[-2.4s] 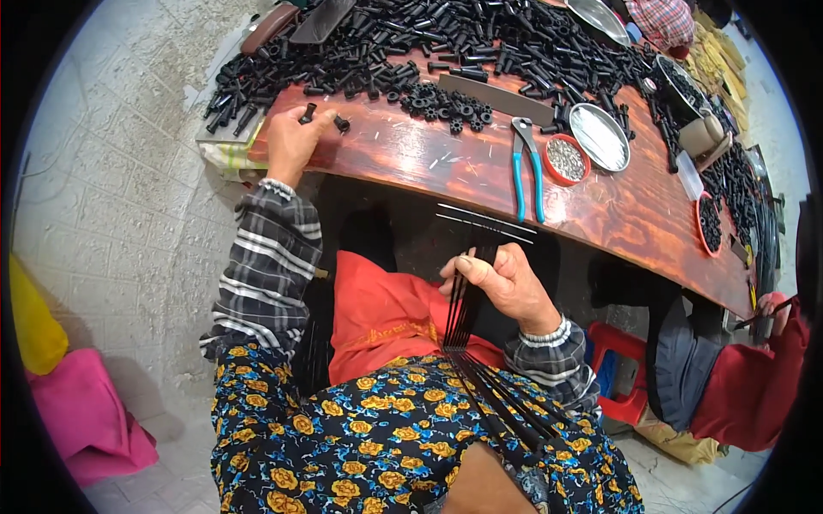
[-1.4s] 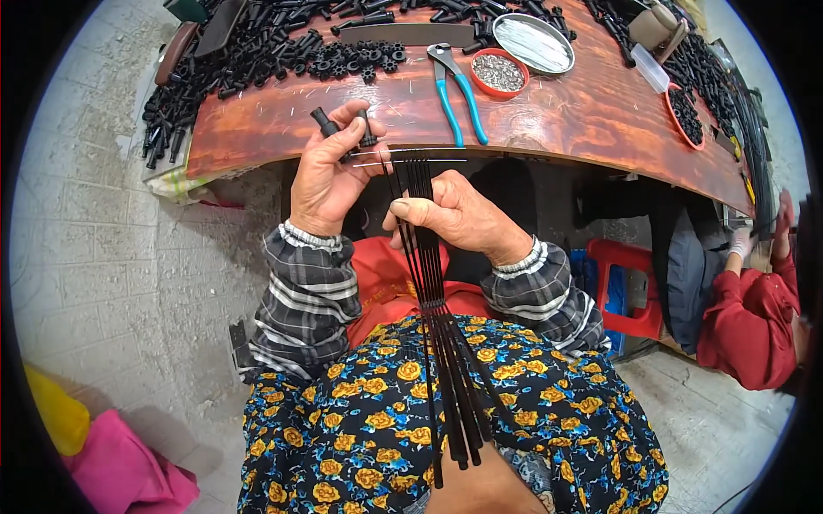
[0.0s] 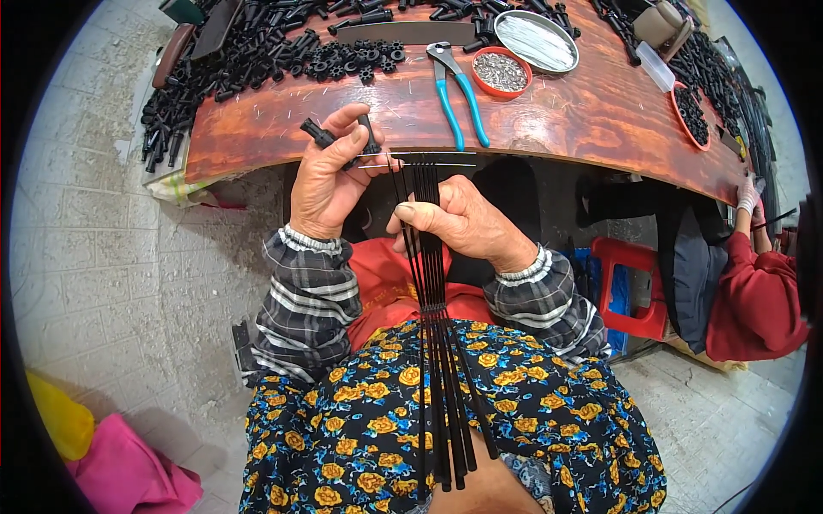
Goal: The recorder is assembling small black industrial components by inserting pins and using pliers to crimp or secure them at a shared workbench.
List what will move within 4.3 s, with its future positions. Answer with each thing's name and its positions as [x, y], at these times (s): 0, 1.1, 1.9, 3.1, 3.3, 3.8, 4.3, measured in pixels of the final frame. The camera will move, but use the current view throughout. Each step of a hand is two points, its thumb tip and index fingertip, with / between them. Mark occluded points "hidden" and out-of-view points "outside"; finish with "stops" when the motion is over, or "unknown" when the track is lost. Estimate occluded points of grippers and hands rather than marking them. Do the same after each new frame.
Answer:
short black plastic notch cap: [368, 136] [387, 142] [384, 135] [385, 141] stops
long black plastic runner sleeve: [320, 135] [328, 140] [331, 144] [328, 165] [326, 169] [323, 170] [331, 172]
left hand: [351, 132]/[361, 109] [370, 147]/[379, 113] [376, 145]/[385, 125] [377, 150]/[370, 131] [371, 151]/[369, 133] [365, 151]/[367, 134] [365, 159]/[376, 138]
right hand: [403, 210]/[399, 235] [402, 209]/[397, 229] [393, 196]/[392, 218] [398, 182]/[397, 195] [399, 185]/[403, 199] [403, 174]/[421, 201] [398, 179]/[415, 204]

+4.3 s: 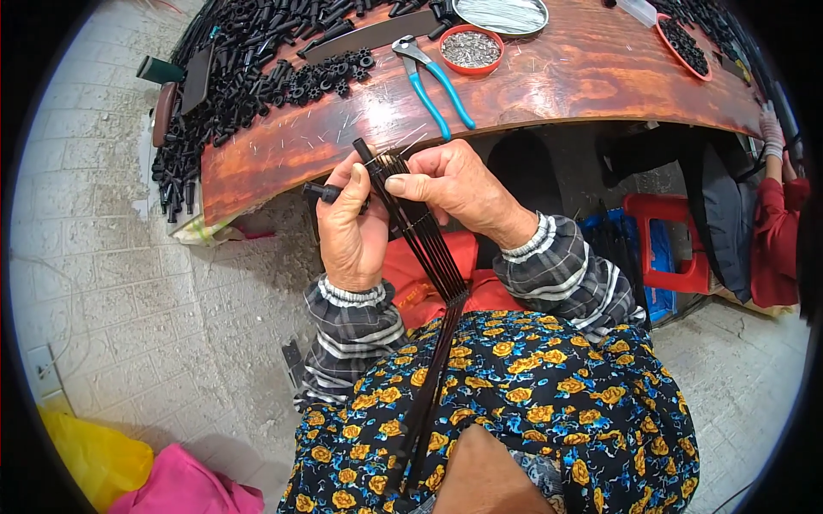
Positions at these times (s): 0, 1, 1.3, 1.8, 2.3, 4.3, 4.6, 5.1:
short black plastic notch cap: [366, 155] [360, 161] [367, 157] [382, 155] [385, 151] hidden hidden hidden
long black plastic runner sleeve: [325, 193] [321, 201] [322, 197] [337, 192] [297, 158] [363, 131] [358, 137] [355, 126]
left hand: [353, 173]/[361, 150] [346, 180]/[342, 146] [350, 173]/[344, 141] [377, 183]/[367, 134] [288, 154]/[304, 133] [384, 173]/[384, 118] [381, 175]/[383, 121] [374, 178]/[378, 126]
right hand: [388, 184]/[412, 205] [388, 186]/[400, 201] [391, 178]/[375, 154] [398, 182]/[375, 169] [401, 180]/[382, 170] [400, 173]/[385, 170] [399, 176]/[385, 175] [395, 177]/[383, 177]

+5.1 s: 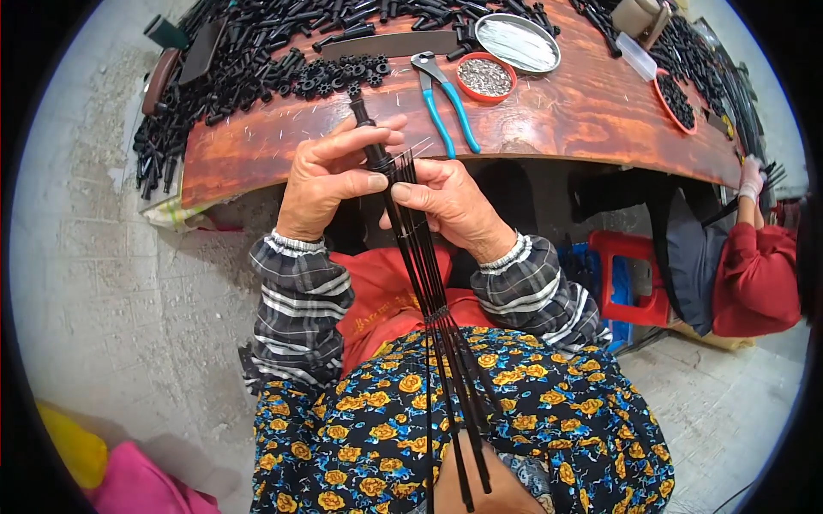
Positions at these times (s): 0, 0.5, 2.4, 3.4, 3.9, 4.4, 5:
bundle of black umbrella ribs: [430, 289] [430, 287] [388, 251] [380, 233] [386, 223] [374, 236] [370, 229]
long black plastic runner sleeve: [368, 128] [359, 146] [354, 136] [337, 129] [348, 125] [320, 134] [324, 127]
left hand: [377, 184]/[392, 132] [369, 202]/[353, 150] [375, 170]/[369, 157] [338, 155]/[340, 140] [339, 150]/[343, 134] [330, 152]/[326, 144] [328, 152]/[332, 141]
right hand: [399, 187]/[383, 185] [388, 199]/[368, 192] [370, 198]/[363, 151] [363, 179]/[372, 192] [372, 175]/[385, 186] [345, 190]/[360, 204] [347, 184]/[363, 188]

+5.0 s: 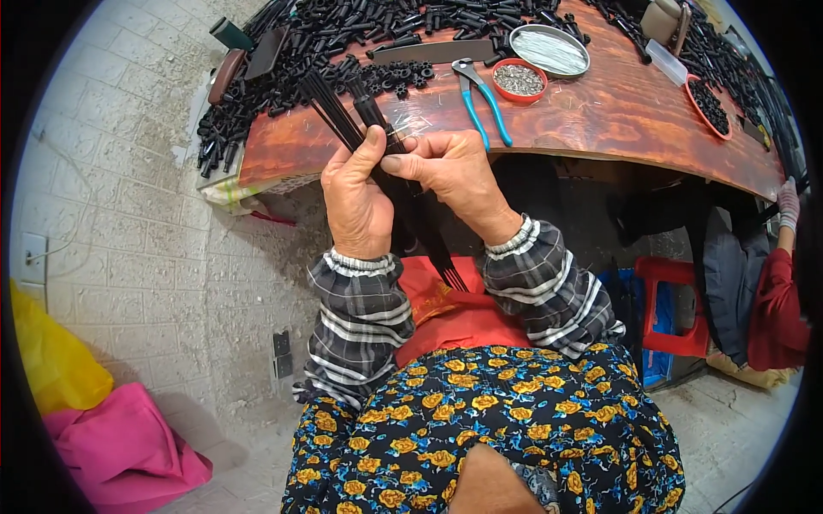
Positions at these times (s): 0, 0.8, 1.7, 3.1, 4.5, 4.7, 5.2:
bundle of black umbrella ribs: [406, 206] [400, 206] [386, 200] [392, 217] [369, 211] [364, 209] [370, 201]
short black plastic notch cap: hidden hidden [330, 100] [328, 121] [310, 135] [312, 135] [316, 126]
long black plastic runner sleeve: [370, 113] [355, 123] [348, 128] [355, 152] [335, 161] [338, 163] [340, 153]
blue-handled pliers: [476, 90] [476, 90] [476, 90] [476, 90] [476, 90] [481, 89] [466, 120]
left hand: [372, 132]/[377, 125] [344, 134]/[365, 124] [329, 139]/[360, 130] [325, 164]/[381, 140] [308, 174]/[365, 142] [304, 173]/[368, 143] [316, 150]/[387, 134]
right hand: [388, 163]/[403, 171] [370, 174]/[380, 167] [368, 160]/[389, 173] [385, 185]/[375, 152] [437, 137]/[448, 118] [483, 126]/[492, 117] [492, 146]/[492, 117]

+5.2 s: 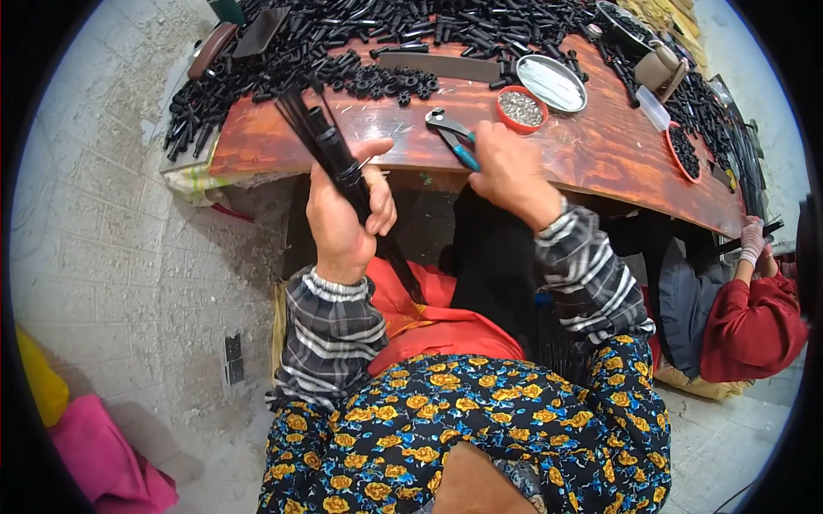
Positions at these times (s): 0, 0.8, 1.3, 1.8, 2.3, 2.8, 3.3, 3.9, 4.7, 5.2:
bundle of black umbrella ribs: [364, 212] [403, 203] [432, 218] [424, 223] [431, 221] [432, 227] [430, 230] [428, 226] [404, 214] [406, 218]
short black plastic notch cap: [318, 122] [375, 110] hidden hidden hidden hidden hidden [395, 124] [362, 114] [356, 116]
long black plastic runner sleeve: [338, 155] [388, 148] [417, 146] [407, 158] [417, 156] [413, 163] [412, 162] [410, 167] [379, 153] [376, 154]
blue-handled pliers: [458, 137] [461, 178] [505, 215] [499, 220] [504, 220] [504, 215] [500, 212] [492, 202] [464, 200] [448, 147]
left hand: [314, 149]/[390, 143] [359, 140]/[431, 150] [469, 198]/[459, 165] [468, 210]/[453, 179] [480, 215]/[462, 179] [369, 148]/[475, 191] [367, 151]/[468, 194] [360, 145]/[468, 177] [323, 148]/[414, 130] [340, 157]/[403, 132]
right hand: [481, 167]/[486, 139] [484, 186]/[479, 145] [535, 273]/[505, 264] [522, 278]/[518, 256] [531, 291]/[519, 282] [524, 257]/[528, 266] [503, 239]/[533, 229] [515, 223]/[531, 212] [462, 230]/[478, 223] [404, 190]/[408, 180]

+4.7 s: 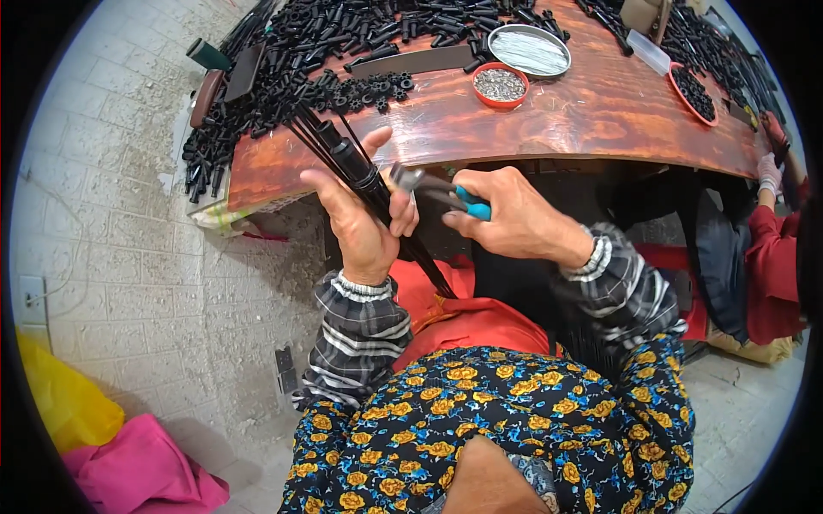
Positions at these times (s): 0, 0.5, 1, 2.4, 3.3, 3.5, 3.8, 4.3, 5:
bundle of black umbrella ribs: [391, 216] [389, 221] [386, 224] [368, 222] [397, 236] [400, 234] [399, 236] [400, 237] [386, 227]
short black plastic notch cap: [329, 134] [321, 138] hidden [314, 142] hidden hidden hidden hidden [341, 144]
long black plastic runner sleeve: [355, 164] [349, 168] [344, 167] [335, 168] [373, 181] [379, 188] [380, 183] [387, 191] [361, 177]
blue-handled pliers: [445, 191] [408, 147] [384, 164] [414, 183] [471, 189] [479, 224] [479, 219] [487, 224] [445, 188]
left hand: [297, 175]/[389, 133] [311, 181]/[375, 139] [320, 175]/[375, 145] [326, 179]/[372, 151] [419, 217]/[406, 156] [427, 225]/[429, 181] [424, 226]/[418, 171] [432, 226]/[428, 175] [315, 175]/[415, 164]
right hand: [456, 221]/[472, 210] [383, 194]/[386, 184] [385, 196]/[385, 196] [452, 192]/[433, 158] [520, 212]/[495, 194] [510, 277]/[500, 268] [501, 251]/[493, 226] [523, 277]/[512, 247] [486, 208]/[453, 160]

